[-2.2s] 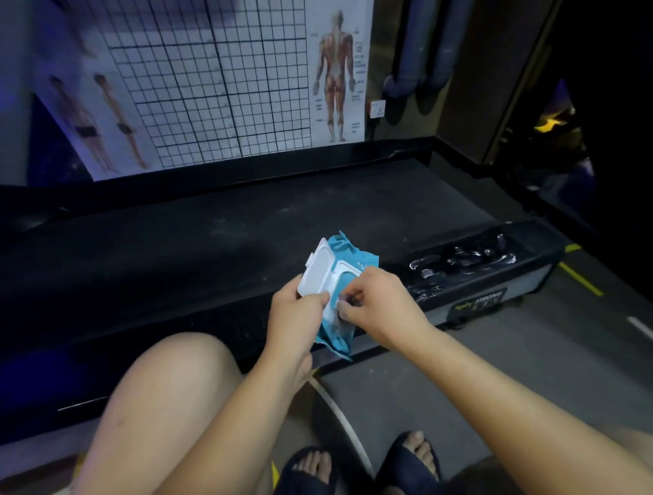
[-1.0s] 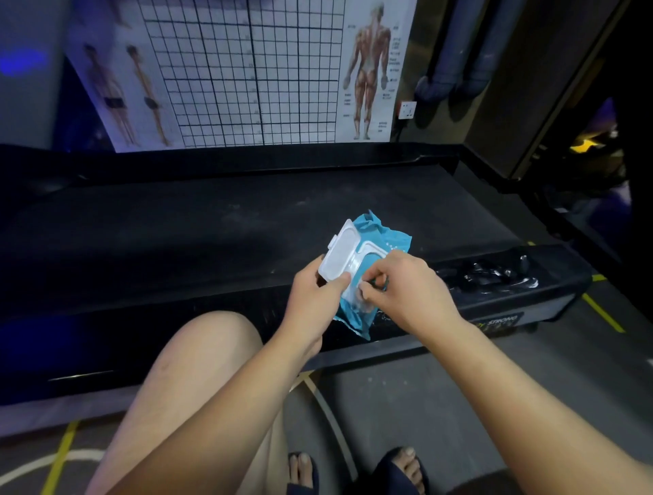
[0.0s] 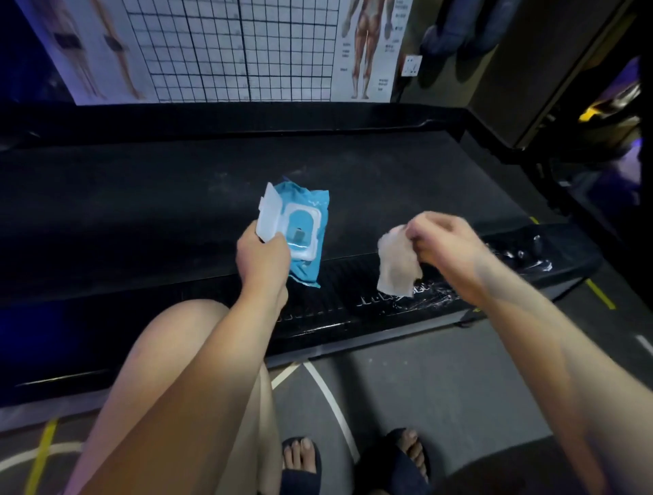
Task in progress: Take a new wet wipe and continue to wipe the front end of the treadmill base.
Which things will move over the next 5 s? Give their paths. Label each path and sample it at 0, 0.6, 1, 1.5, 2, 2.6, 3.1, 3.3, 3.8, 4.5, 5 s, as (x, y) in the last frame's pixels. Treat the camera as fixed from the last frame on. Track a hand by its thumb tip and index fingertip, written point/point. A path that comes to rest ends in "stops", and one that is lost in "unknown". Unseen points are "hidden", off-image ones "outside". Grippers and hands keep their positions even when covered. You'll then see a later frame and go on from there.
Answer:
blue wet wipe pack with white lid: (298, 231) (308, 234) (310, 238) (317, 246) (327, 246) (329, 246) (327, 249) (331, 246) (331, 249) stops
white wet wipe: (398, 262) (362, 298) (363, 296) (393, 298) (382, 303) (399, 295) (412, 284) (410, 281) (408, 282) (421, 281) (441, 296)
left hand: (279, 243)/(288, 218) (290, 243)/(294, 221) (292, 240)/(294, 218) (299, 248)/(300, 226) (307, 245)/(307, 223) (309, 246)/(310, 223) (308, 251)/(312, 231) (312, 249)/(317, 230) (311, 249)/(316, 232) stops
right hand: (409, 231)/(404, 241) (360, 341)/(364, 336) (321, 319)/(351, 286) (363, 330)/(389, 297) (350, 321)/(364, 293) (359, 300)/(378, 279) (402, 282)/(418, 267) (403, 285)/(415, 266) (398, 299)/(404, 275) (418, 298)/(427, 275) (450, 322)/(440, 295)

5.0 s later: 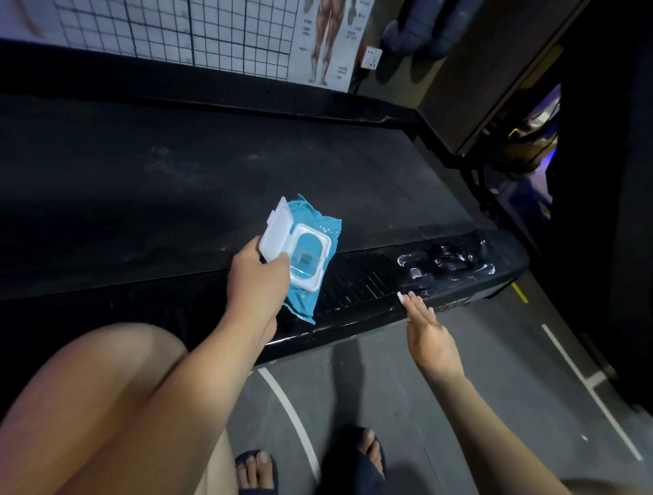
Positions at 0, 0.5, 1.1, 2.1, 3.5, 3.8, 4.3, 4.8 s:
blue wet wipe pack with white lid: (306, 257) (305, 251) (299, 253) (301, 249) (296, 252) stops
white wet wipe: (405, 299) (361, 255) (385, 304) (379, 291) (360, 303) (331, 304) (322, 309) (321, 308)
left hand: (284, 257)/(291, 240) (282, 250)/(290, 231) (276, 254)/(281, 233) (278, 251)/(283, 231) (273, 253)/(276, 230) (270, 251)/(273, 227) (271, 255)/(276, 232) (275, 254)/(282, 232)
right hand: (414, 325)/(404, 298) (371, 264)/(360, 253) (398, 293)/(392, 278) (394, 284)/(390, 275) (372, 292)/(358, 288) (340, 324)/(327, 307) (333, 324)/(322, 314) (329, 323)/(317, 316)

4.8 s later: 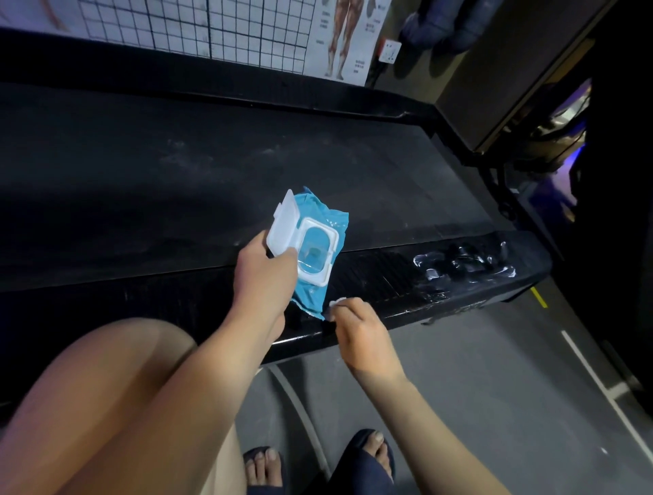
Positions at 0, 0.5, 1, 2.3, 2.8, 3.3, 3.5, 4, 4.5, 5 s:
blue wet wipe pack with white lid: (313, 252) (320, 254) (321, 253) (309, 271) (229, 282) outside outside outside (12, 381) (47, 349)
white wet wipe: (335, 307) (373, 265) (414, 319) (324, 374) (340, 343) (230, 391) (271, 365) (224, 399) (232, 320) (271, 361)
left hand: (290, 251)/(297, 229) (301, 251)/(304, 229) (300, 251)/(306, 230) (290, 277)/(295, 250) (203, 292)/(200, 259) outside outside outside outside outside
right hand: (343, 323)/(330, 316) (379, 267)/(374, 263) (412, 306)/(402, 309) (325, 367)/(324, 370) (345, 342)/(343, 345) (228, 398)/(231, 396) (277, 372)/(273, 365) (220, 402)/(227, 402) (243, 324)/(241, 323) (274, 351)/(282, 355)

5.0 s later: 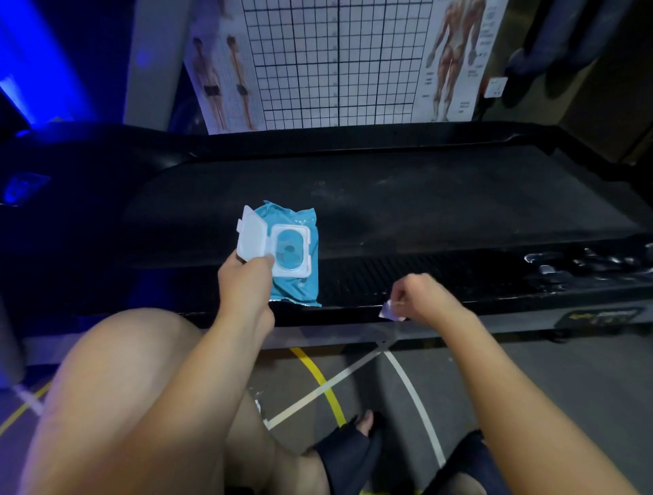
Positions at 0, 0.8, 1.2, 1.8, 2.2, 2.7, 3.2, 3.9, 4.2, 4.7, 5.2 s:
blue wet wipe pack with white lid: (288, 252) (267, 257) (283, 255) (269, 242) (291, 242) (291, 237) (272, 250) (283, 242) (251, 242) (202, 243) (204, 256)
white wet wipe: (390, 311) (376, 293) (381, 291) (367, 292) (374, 291) (402, 287) (334, 269) (335, 265) (346, 286) (331, 270) (291, 283)
left hand: (272, 258)/(265, 235) (252, 263)/(241, 243) (269, 259)/(261, 238) (256, 248)/(245, 230) (276, 247)/(267, 227) (276, 243)/(267, 225) (258, 256)/(244, 238) (267, 249)/(257, 228) (239, 251)/(223, 234) (194, 258)/(169, 236) (195, 267)/(177, 256)
right hand: (392, 305)/(398, 307) (375, 292)/(389, 304) (396, 300)/(389, 295) (374, 303)/(372, 302) (385, 295)/(379, 292) (403, 294)/(402, 287) (337, 267)/(338, 271) (343, 268)/(342, 269) (348, 293)/(352, 292) (336, 274)/(336, 275) (285, 284)/(291, 287)

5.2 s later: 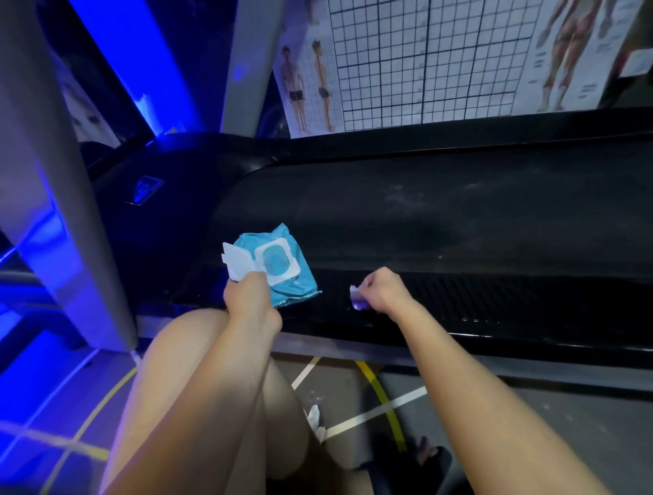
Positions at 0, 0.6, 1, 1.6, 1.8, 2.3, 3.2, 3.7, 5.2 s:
blue wet wipe pack with white lid: (276, 264) (293, 256) (303, 253) (510, 215) (642, 245) (613, 237) outside (624, 214) outside
white wet wipe: (358, 297) (360, 302) (359, 276) (628, 327) outside outside outside outside outside
left hand: (266, 276)/(252, 263) (283, 269)/(270, 250) (294, 264)/(282, 250) (496, 237)/(484, 212) (620, 260)/(602, 233) (603, 246)/(585, 228) (643, 245)/(628, 234) (611, 223)/(599, 206) (641, 246)/(627, 232)
right hand: (352, 298)/(358, 302) (356, 296)/(370, 293) (367, 270)/(369, 273) (635, 318)/(647, 332) outside outside outside outside outside

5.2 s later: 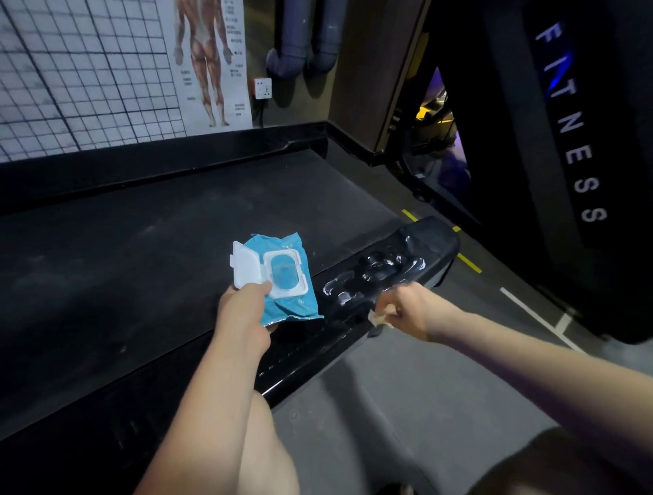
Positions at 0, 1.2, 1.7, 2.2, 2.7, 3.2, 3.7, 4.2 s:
blue wet wipe pack with white lid: (282, 277) (326, 271) (314, 265) (320, 266) (320, 276) stops
white wet wipe: (380, 316) (404, 296) (372, 285) (377, 288) (389, 288) (410, 264) (419, 259) (424, 250)
left hand: (274, 286)/(264, 271) (322, 285)/(312, 268) (309, 275)/(302, 262) (312, 277)/(306, 264) stops
right hand: (390, 318)/(381, 316) (421, 302)/(411, 301) (378, 289)/(372, 288) (382, 299)/(378, 299) (397, 299)/(391, 298) (417, 272)/(420, 279) (431, 271)/(423, 277) (433, 256)/(426, 254)

